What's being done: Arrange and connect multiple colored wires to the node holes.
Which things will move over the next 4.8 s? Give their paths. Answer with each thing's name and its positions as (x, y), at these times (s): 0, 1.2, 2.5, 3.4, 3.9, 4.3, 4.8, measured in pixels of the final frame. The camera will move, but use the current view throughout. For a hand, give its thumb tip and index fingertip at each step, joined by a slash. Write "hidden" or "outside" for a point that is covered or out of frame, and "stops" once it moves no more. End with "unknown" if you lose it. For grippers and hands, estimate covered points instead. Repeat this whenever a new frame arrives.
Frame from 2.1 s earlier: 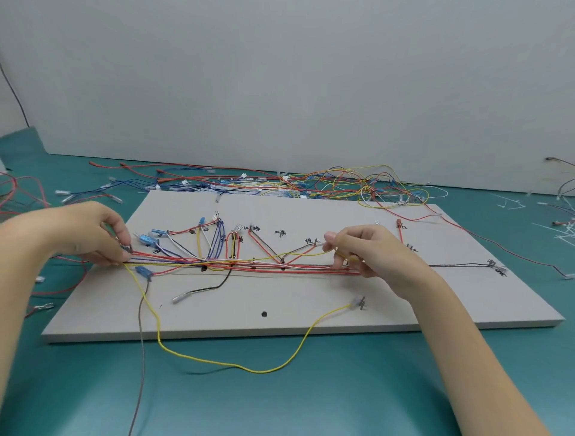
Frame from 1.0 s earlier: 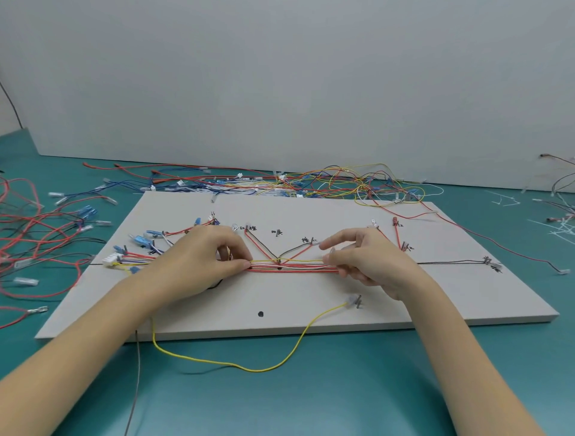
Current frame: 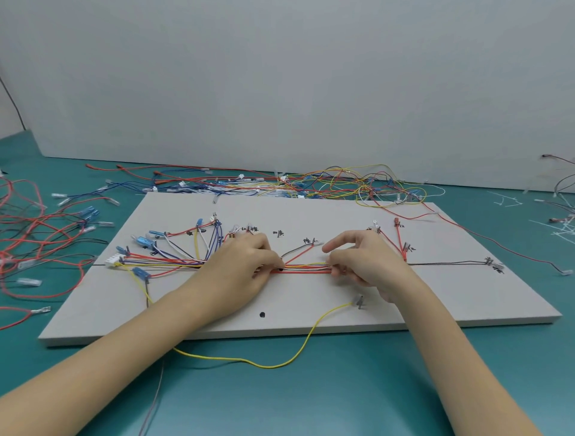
yellow wire with clear terminals: (305, 264) (321, 263) (283, 247) (346, 254) (372, 266) (347, 249) (337, 266)
left hand: (271, 264)/(285, 266) (266, 260)/(286, 267) (270, 260)/(287, 266) (267, 262)/(285, 266) (235, 252)/(257, 260) (232, 241)/(252, 242) (242, 243)/(252, 248)
right hand: (332, 258)/(324, 252) (333, 264)/(327, 256) (292, 219)/(288, 214) (266, 226)/(262, 225) (267, 237)/(263, 235) (261, 237)/(257, 230) (257, 245)/(251, 240)

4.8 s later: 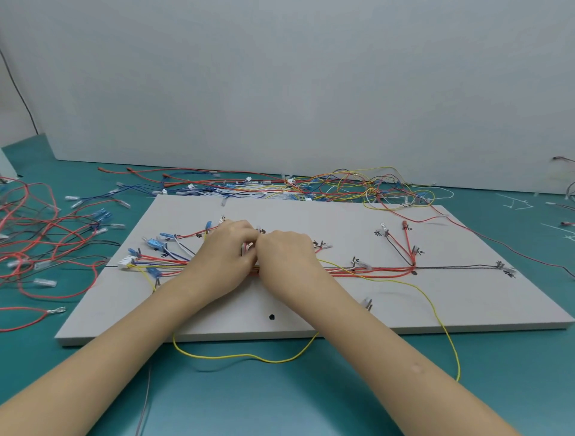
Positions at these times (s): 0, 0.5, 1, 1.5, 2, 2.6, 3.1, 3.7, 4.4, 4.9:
yellow wire with clear terminals: (346, 269) (348, 289) (383, 294) (298, 269) (326, 268) (332, 269) stops
left hand: (250, 246)/(260, 251) (267, 251)/(283, 251) (286, 260)/(289, 263) (287, 261)/(294, 256) (288, 262)/(297, 257) (295, 266)/(299, 258) (297, 268)/(298, 258) (294, 263)/(295, 263) (291, 264)/(294, 263) (287, 263)/(291, 264)
right hand: (266, 248)/(260, 242) (272, 266)/(264, 253) (289, 269)/(285, 270) (315, 272)/(295, 276) (358, 272)/(340, 274) (364, 267)/(359, 266) (358, 260)/(358, 260) (358, 254)/(350, 256) (353, 260)/(351, 260) (352, 260)/(351, 261)

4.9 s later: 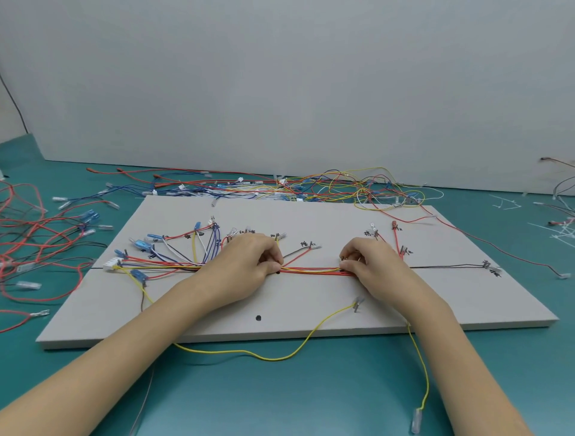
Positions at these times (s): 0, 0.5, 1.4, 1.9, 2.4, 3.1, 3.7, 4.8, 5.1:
yellow wire with clear terminals: (322, 270) (308, 267) (325, 268) (325, 267) (325, 268) (325, 272) (324, 272) (311, 267) (306, 263)
white wiring board: (296, 271) (279, 268) (260, 261) stops
left hand: (276, 264)/(280, 265) (260, 262)/(263, 262) (263, 259)/(283, 259) (263, 258)/(282, 260) (263, 258)/(282, 260) (267, 259)/(263, 261) (268, 255)/(261, 259) (252, 249)/(246, 255) (248, 247)/(241, 253)
right hand: (341, 260)/(340, 261) (325, 260)/(326, 261) (396, 268)/(401, 273) (407, 256)/(403, 253) (414, 253)/(408, 249) (422, 246)/(410, 237) (383, 245)/(381, 248) (376, 239)/(373, 244) (369, 238)/(366, 242)

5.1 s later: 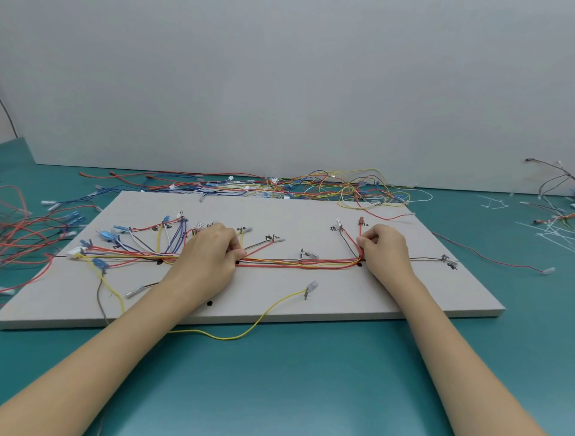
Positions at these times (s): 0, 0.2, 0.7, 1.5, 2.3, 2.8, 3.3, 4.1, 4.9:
yellow wire with clear terminals: (301, 263) (305, 262) (329, 245) (328, 232) (328, 258) stops
left hand: (243, 248)/(237, 254) (243, 249)/(238, 254) (244, 249)/(238, 254) (244, 250)/(239, 254) (260, 248)/(236, 254) (257, 249)/(236, 254) (258, 247)/(237, 254) (256, 247)/(237, 252) (250, 244)/(234, 252)
right hand: (361, 237)/(359, 241) (382, 227)/(379, 228) (430, 232)/(428, 225) (453, 206)/(447, 201) (452, 247)/(446, 263) (450, 252)/(442, 261) (444, 252)/(447, 249) (447, 254)/(447, 252) (444, 252)/(454, 250)

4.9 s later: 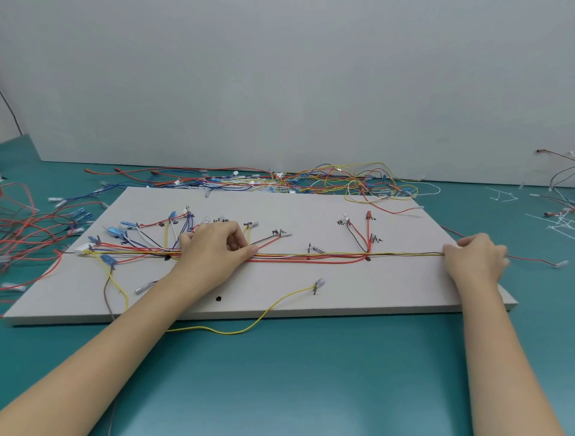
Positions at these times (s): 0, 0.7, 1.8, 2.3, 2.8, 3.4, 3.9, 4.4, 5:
yellow wire with clear terminals: (332, 254) (323, 256) (330, 264) (356, 268) (358, 270) (356, 270) (356, 270) (357, 274) (362, 276)
white wiring board: (263, 257) (263, 257) (279, 264) (312, 271) (344, 272) (351, 275) stops
left hand: (258, 239)/(242, 247) (248, 247)/(246, 251) (260, 254)/(258, 258) (291, 255)/(291, 261) (325, 255)/(324, 262) (330, 257)/(329, 263) (330, 257)/(329, 264) (332, 258)/(330, 264) (323, 224)/(320, 230)
right hand: (454, 246)/(464, 244) (363, 242)/(367, 246) (376, 259)/(387, 261) (404, 262)/(411, 265) (351, 238)/(355, 243) (348, 240)/(352, 245) (350, 241)/(352, 245) (353, 245)/(354, 249) (353, 246)/(356, 250)

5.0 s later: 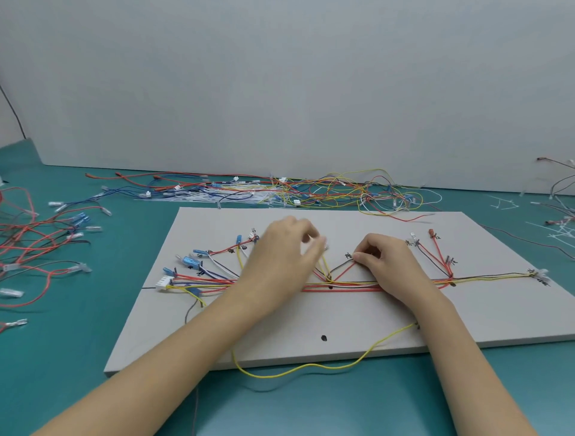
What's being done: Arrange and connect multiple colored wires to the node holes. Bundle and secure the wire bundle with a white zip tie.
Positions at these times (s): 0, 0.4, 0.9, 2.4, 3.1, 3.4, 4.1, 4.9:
tangle of loose red wires: (26, 242) (26, 242) (60, 231) (65, 225) stops
small bunch of white zip ties: hidden hidden hidden hidden hidden (181, 205) (197, 154) (287, 232)
left hand: (322, 232)/(319, 237) (122, 228)/(86, 211) (168, 214)/(141, 211) (185, 201)/(190, 198) (174, 205)/(177, 210) (173, 207)/(172, 213) (175, 154)/(173, 156) (269, 204)/(271, 209)

